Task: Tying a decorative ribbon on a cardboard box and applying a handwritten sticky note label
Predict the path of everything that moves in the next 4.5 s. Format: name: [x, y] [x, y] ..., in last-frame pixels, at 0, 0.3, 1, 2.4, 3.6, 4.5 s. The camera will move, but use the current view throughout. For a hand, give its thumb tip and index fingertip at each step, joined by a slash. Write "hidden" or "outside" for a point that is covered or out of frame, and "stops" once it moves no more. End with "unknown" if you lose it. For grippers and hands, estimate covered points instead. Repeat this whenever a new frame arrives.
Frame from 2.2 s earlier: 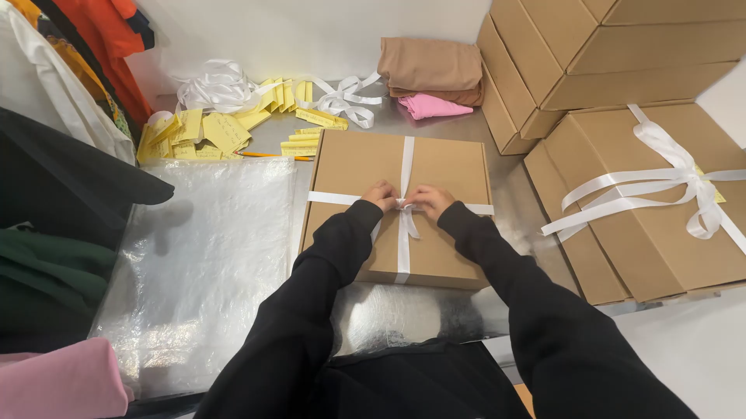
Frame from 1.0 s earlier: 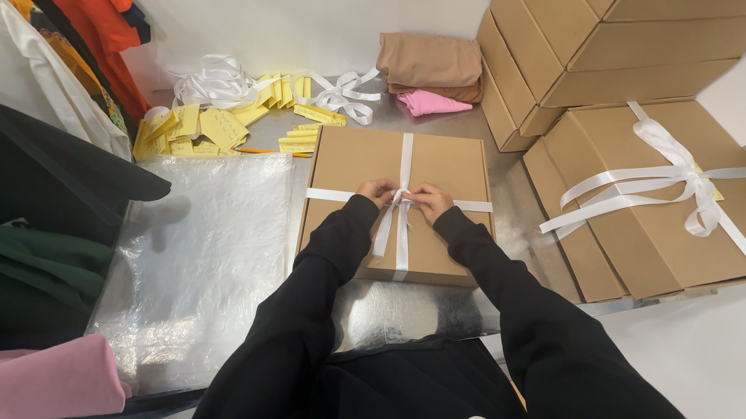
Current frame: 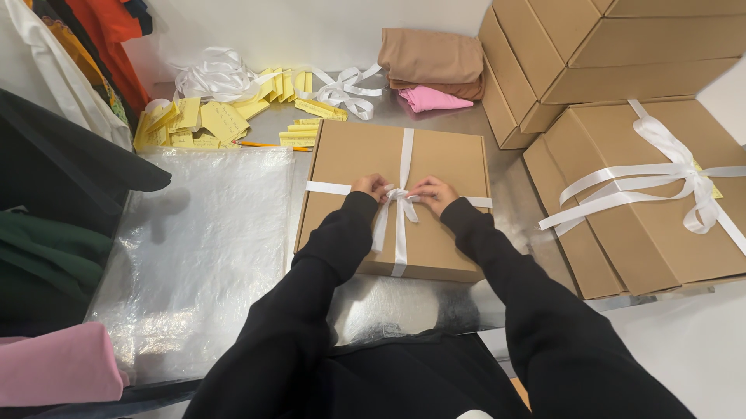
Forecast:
left hand: [389, 187]/[389, 186] [381, 188]/[378, 185] [373, 180]/[372, 178] [379, 187]/[377, 179] [392, 184]/[386, 183] [377, 182]/[375, 185]
right hand: [414, 198]/[407, 193] [420, 193]/[414, 190] [428, 189]/[421, 187] [413, 203]/[411, 210] [413, 180]/[424, 172] [419, 167]/[425, 164]

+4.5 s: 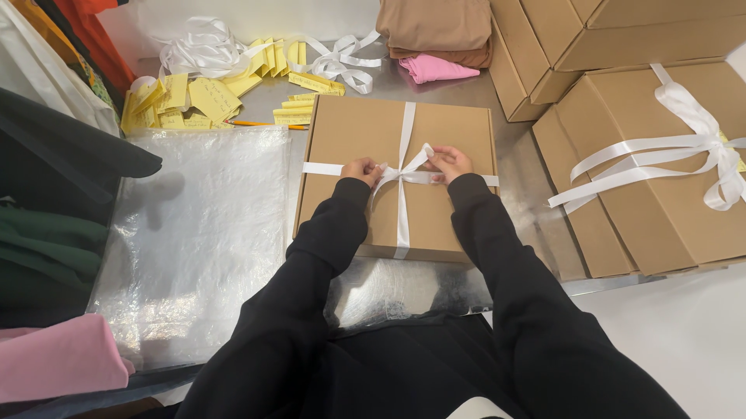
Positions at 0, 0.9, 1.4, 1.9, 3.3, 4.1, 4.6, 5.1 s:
flat brown cardboard box: [400, 178] [400, 178] [398, 180] [410, 181] [414, 194] stops
white satin ribbon: [401, 175] [401, 177] [403, 178] [416, 178] [434, 182] stops
orange pencil: [259, 123] [259, 123] [259, 123] [259, 123] [229, 127] [245, 100] [245, 106] [280, 126]
left hand: [382, 169]/[380, 172] [356, 162]/[353, 165] [287, 158]/[295, 170] [321, 176]/[316, 191] [255, 132]/[256, 126] [234, 114]/[235, 116] [249, 131]/[247, 130] [278, 122]/[284, 126]
right hand: [426, 153]/[433, 148] [427, 153]/[428, 151] [478, 157]/[487, 177] [489, 163]/[509, 161] [302, 129]/[294, 122] [296, 150]/[291, 127] [308, 110]/[305, 94] [289, 120]/[281, 112]

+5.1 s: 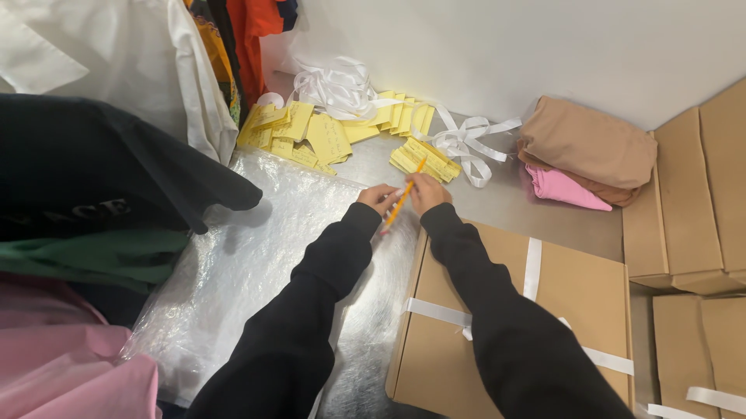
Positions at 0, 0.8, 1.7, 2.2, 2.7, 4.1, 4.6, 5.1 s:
orange pencil: [403, 198] [423, 193] [425, 195] [491, 272] [512, 363] [518, 409] [527, 414] [520, 402]
yellow sticky note: hidden [304, 148] [326, 137] [441, 223] [455, 317] [451, 343] [451, 350] [449, 358]
left hand: [403, 191]/[404, 193] [326, 152]/[313, 159] [324, 140]/[323, 145] [426, 249]/[428, 235] [438, 300]/[439, 293] [450, 357]/[446, 319] [439, 342]/[424, 309] [451, 353]/[448, 336]
right hand: [411, 188]/[407, 179] [410, 174]/[413, 183] [410, 174]/[414, 184] [460, 235]/[473, 229] [472, 320]/[506, 316] [474, 358]/[509, 353] [480, 354]/[515, 357] [475, 351]/[503, 348]

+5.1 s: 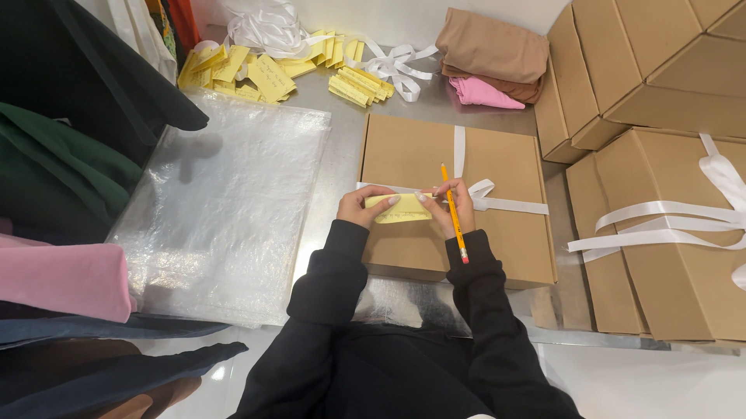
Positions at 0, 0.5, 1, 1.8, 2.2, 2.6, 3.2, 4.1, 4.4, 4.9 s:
orange pencil: [455, 214] [452, 214] [448, 215] [448, 213] [449, 211] [467, 208] [466, 208] [464, 209] [468, 210] [470, 212]
yellow sticky note: [399, 208] [401, 204] [402, 204] [402, 202] [403, 201] [420, 190] [420, 189] [416, 196] [421, 195] [424, 193]
left hand: [399, 201]/[395, 191] [394, 189]/[393, 189] [394, 190]/[391, 186] [390, 187]/[385, 183] [396, 193]/[390, 183] [387, 189]/[379, 183] [385, 187]/[374, 187] [404, 197]/[397, 176] [401, 194]/[395, 186] [393, 195]/[391, 180]
right hand: [418, 196]/[441, 190] [415, 193]/[437, 188] [416, 194]/[440, 188] [413, 192]/[436, 185] [417, 192]/[437, 186] [436, 185]/[455, 182] [436, 183]/[458, 181] [423, 187]/[455, 183] [428, 184]/[460, 182] [433, 185]/[461, 186]

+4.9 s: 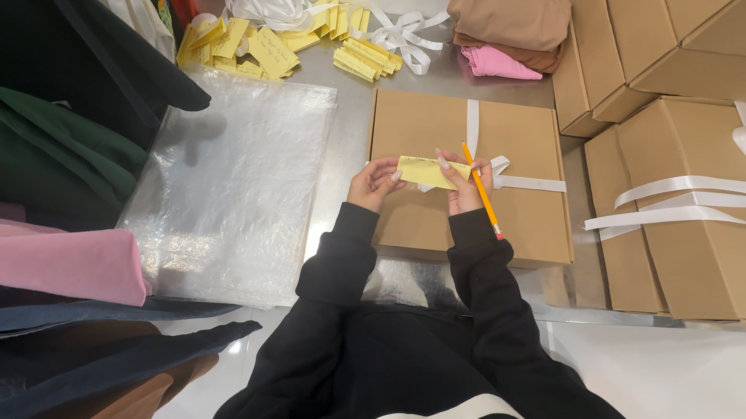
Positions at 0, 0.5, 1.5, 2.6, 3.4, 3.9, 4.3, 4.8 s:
orange pencil: [481, 191] [486, 192] [485, 191] [467, 198] [476, 181] [502, 141] [444, 110] [440, 107]
yellow sticky note: [432, 172] [437, 173] [443, 169] [426, 184] [414, 162] [411, 138] [400, 135] [388, 132]
left hand: [400, 175]/[398, 158] [382, 165]/[374, 156] [412, 171]/[406, 167] [423, 170]/[421, 170] [386, 147]/[384, 145] [389, 132]/[390, 124] [394, 138]/[390, 128] [386, 158]/[384, 145]
right hand: [443, 163]/[472, 164] [446, 162]/[478, 164] [453, 157]/[485, 164] [432, 172]/[466, 174] [458, 143]/[468, 155] [463, 112]/[456, 130] [407, 107]/[412, 115] [389, 114]/[395, 124]

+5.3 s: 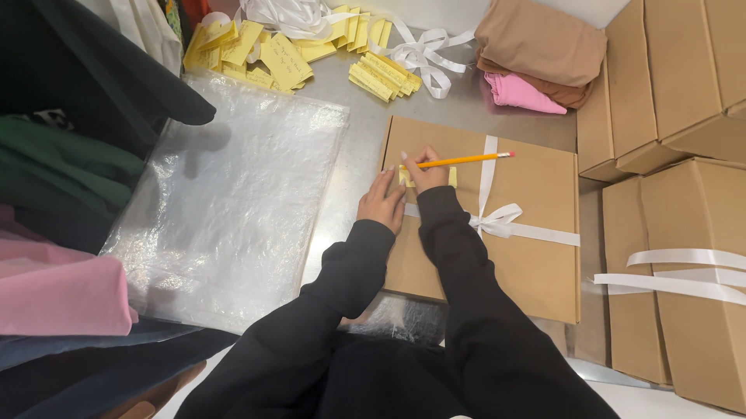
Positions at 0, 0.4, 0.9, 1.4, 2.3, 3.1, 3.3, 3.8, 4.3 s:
right hand: [404, 156]/[414, 163] [407, 156]/[416, 171] [408, 160]/[415, 170] [417, 159]/[421, 170] [418, 160]/[422, 171] [421, 164]/[426, 172] [425, 165]/[429, 172] stops

